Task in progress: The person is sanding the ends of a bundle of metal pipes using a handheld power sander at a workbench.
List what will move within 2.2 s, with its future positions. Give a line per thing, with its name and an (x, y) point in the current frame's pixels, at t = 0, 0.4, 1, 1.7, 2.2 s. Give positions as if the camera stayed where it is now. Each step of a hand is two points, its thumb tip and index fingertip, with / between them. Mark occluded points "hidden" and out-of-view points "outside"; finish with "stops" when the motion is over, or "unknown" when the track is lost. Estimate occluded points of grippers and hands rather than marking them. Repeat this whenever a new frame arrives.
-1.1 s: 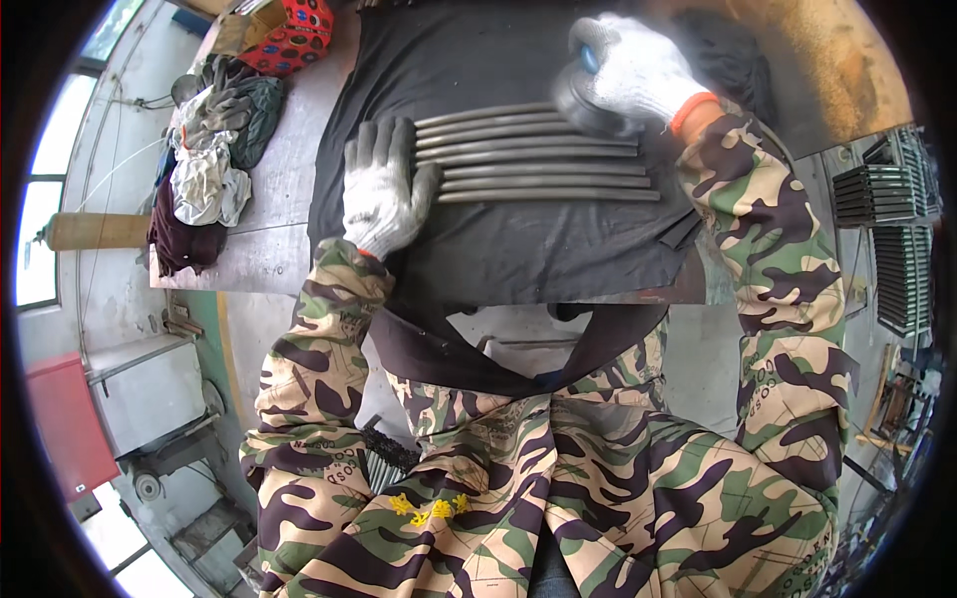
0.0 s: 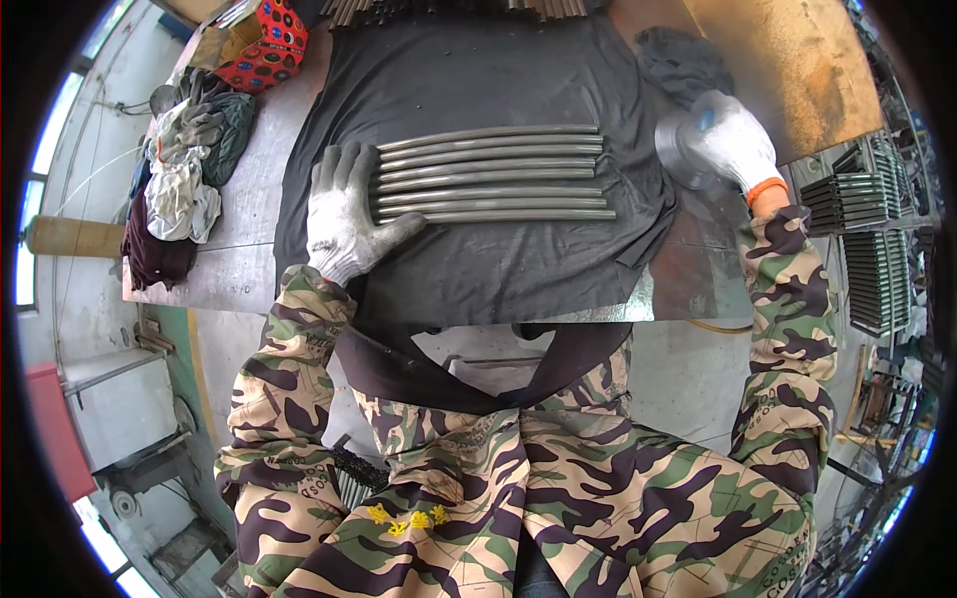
blue handheld power sander: (692, 142) (681, 136) (673, 148) stops
bundle of gray metal pipes: (478, 175) (478, 175) (436, 179) (435, 189) (451, 193)
left hand: (412, 221)/(369, 148) (408, 218)/(367, 148) (392, 228)/(368, 151) (396, 228)/(365, 169) (405, 229)/(381, 196)
right hand: (689, 124)/(698, 110) (671, 107)/(694, 83) (491, 213)/(492, 142) (493, 217)/(493, 168) (495, 213)/(488, 186)

